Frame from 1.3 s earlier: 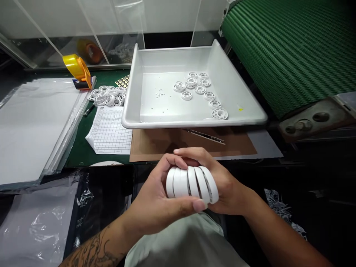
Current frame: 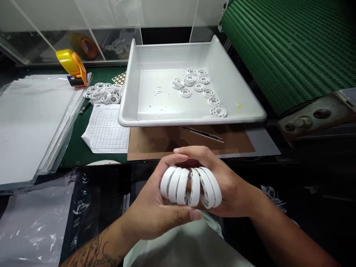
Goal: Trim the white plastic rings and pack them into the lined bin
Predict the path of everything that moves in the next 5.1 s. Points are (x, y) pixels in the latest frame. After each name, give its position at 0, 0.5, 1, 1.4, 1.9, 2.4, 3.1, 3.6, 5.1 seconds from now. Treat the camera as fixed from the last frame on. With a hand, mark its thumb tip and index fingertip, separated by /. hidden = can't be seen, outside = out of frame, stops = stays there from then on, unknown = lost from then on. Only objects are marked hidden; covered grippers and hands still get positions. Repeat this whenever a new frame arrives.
stack of white plastic rings: (191, 186) (181, 184) (169, 183) (174, 184) (171, 178) (171, 179) (181, 179) (182, 184) (169, 175)
left hand: (205, 220)/(188, 166) (204, 210)/(179, 167) (167, 190)/(171, 168) (175, 187)/(176, 167) (167, 176)/(176, 165) (165, 174)/(181, 165) (174, 181)/(180, 167) (179, 197)/(179, 169) (155, 153)/(180, 162)
right hand: (182, 201)/(177, 155) (178, 188)/(167, 163) (201, 192)/(192, 177) (191, 205)/(185, 187) (206, 187)/(198, 176) (227, 168)/(208, 166) (198, 194)/(191, 192) (185, 202)/(188, 199) (219, 155)/(210, 156)

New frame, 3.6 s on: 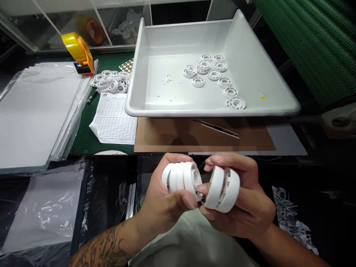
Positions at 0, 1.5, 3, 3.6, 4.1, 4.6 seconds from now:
stack of white plastic rings: (195, 182) (180, 171) (206, 182) (236, 168) (218, 192) (212, 198)
left hand: (194, 199)/(190, 164) (165, 145)/(192, 157) (183, 189)/(191, 155) (158, 179)/(189, 152) (192, 230)/(195, 161) (205, 238)/(201, 165)
right hand: (197, 201)/(200, 198) (242, 152)/(229, 152) (184, 196)/(192, 181) (229, 192)/(220, 171) (188, 212)/(205, 167) unknown

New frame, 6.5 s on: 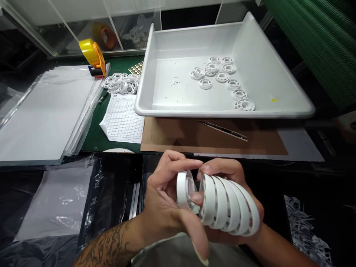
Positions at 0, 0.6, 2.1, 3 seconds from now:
stack of white plastic rings: (221, 202) (216, 199) (215, 172) (189, 185)
left hand: (214, 199)/(202, 165) (218, 240)/(203, 166) (186, 204)/(207, 168) (205, 224)/(178, 152)
right hand: (191, 196)/(202, 174) (185, 209)/(192, 182) (189, 181)/(198, 168) (179, 197)/(175, 178)

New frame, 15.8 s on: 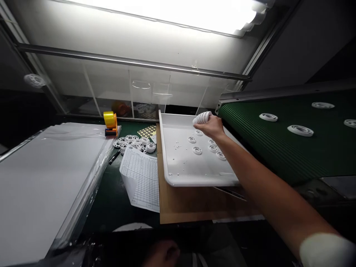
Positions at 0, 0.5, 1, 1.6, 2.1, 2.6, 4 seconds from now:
stack of white plastic rings: (202, 118) outside (270, 257) (257, 251) (250, 259) (250, 261) (255, 266)
left hand: (181, 258)/(183, 258) outside/(216, 243) outside/(251, 238) outside/(237, 235) outside/(233, 240) (260, 265)/(235, 240) outside/(239, 246)
right hand: (194, 126)/(199, 124) outside/(218, 243) outside/(237, 233) outside/(232, 226) outside/(226, 231) outside/(225, 232) outside/(231, 231)

